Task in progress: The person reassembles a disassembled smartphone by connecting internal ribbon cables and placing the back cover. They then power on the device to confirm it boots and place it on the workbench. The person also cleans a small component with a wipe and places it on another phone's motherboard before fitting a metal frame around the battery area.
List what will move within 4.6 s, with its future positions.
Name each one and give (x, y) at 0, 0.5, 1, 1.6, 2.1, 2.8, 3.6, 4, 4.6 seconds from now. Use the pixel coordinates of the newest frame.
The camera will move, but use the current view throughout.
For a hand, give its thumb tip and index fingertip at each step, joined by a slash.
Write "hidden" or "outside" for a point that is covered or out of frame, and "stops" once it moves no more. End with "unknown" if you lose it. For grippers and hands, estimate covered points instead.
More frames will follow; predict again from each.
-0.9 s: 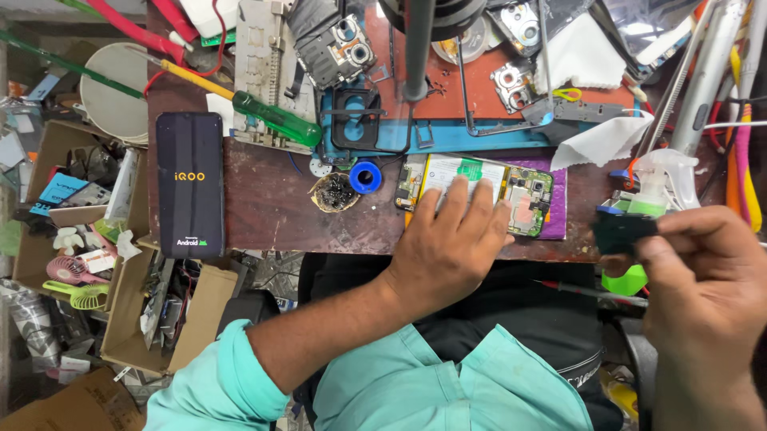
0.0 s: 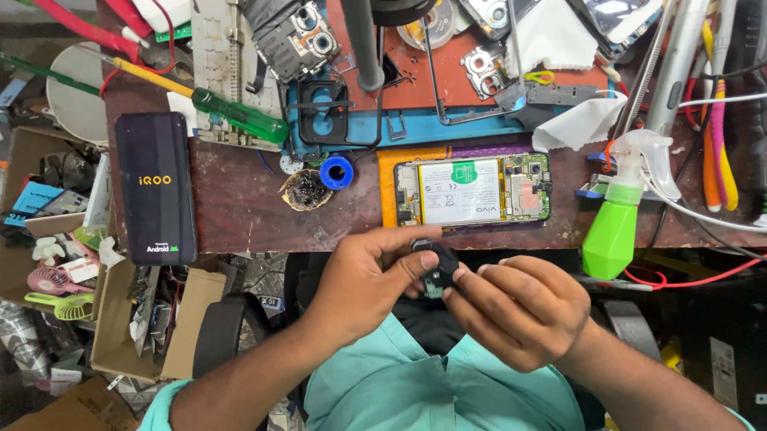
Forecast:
small black speaker cover module: (435, 268) (421, 202) (413, 192) (411, 193) (409, 190) stops
blue metal phone frame: (477, 62) (477, 62) (477, 62) (477, 62) (477, 62) (477, 62) (505, 32) (502, 181) (438, 257)
left hand: (430, 260)/(439, 236) (409, 199)/(409, 158) (408, 220)/(399, 165) (404, 237)/(396, 159) (417, 213)/(401, 145) (412, 218)/(405, 163) (424, 218)/(414, 171) (430, 237)/(442, 223) (345, 241)/(357, 234)
right hand: (461, 292)/(453, 285) (458, 248)/(453, 237) (441, 246)/(441, 227) (445, 243)/(440, 226) (446, 242)/(440, 226) (447, 240)/(444, 223) (525, 150)/(513, 134) (475, 300)/(469, 275) (491, 101)/(473, 54)

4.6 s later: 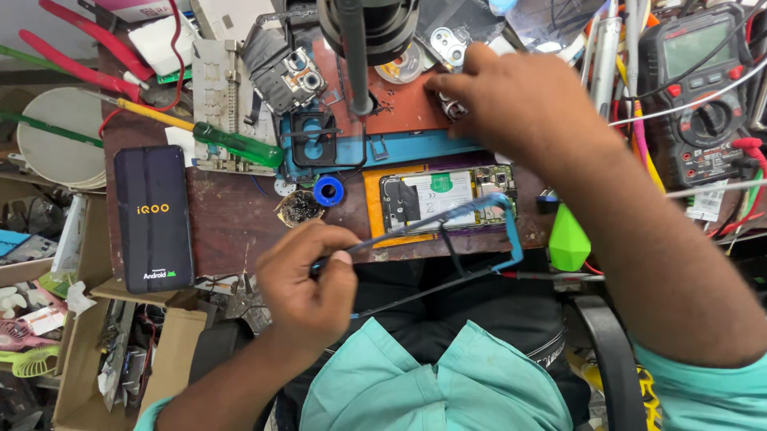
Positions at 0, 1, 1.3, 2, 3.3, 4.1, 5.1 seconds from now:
blue metal phone frame: (422, 261) (443, 286) (455, 317) (454, 317) (453, 314) (447, 240) (438, 213)
black motherboard cover with camera rings: (455, 105) (476, 98) (515, 180) (494, 199) (492, 198) stops
left hand: (336, 254)/(347, 248) (393, 267)/(398, 266) (407, 293)/(412, 287) (411, 301)/(414, 294) (410, 300)/(413, 293) (398, 218)/(399, 209) (401, 277)/(385, 185)
right hand: (455, 127)/(437, 88) (508, 86)/(508, 43) (546, 178)/(544, 131) (521, 194)/(534, 169) (502, 235)/(501, 166) (515, 267)/(501, 187) (503, 248)/(492, 164)

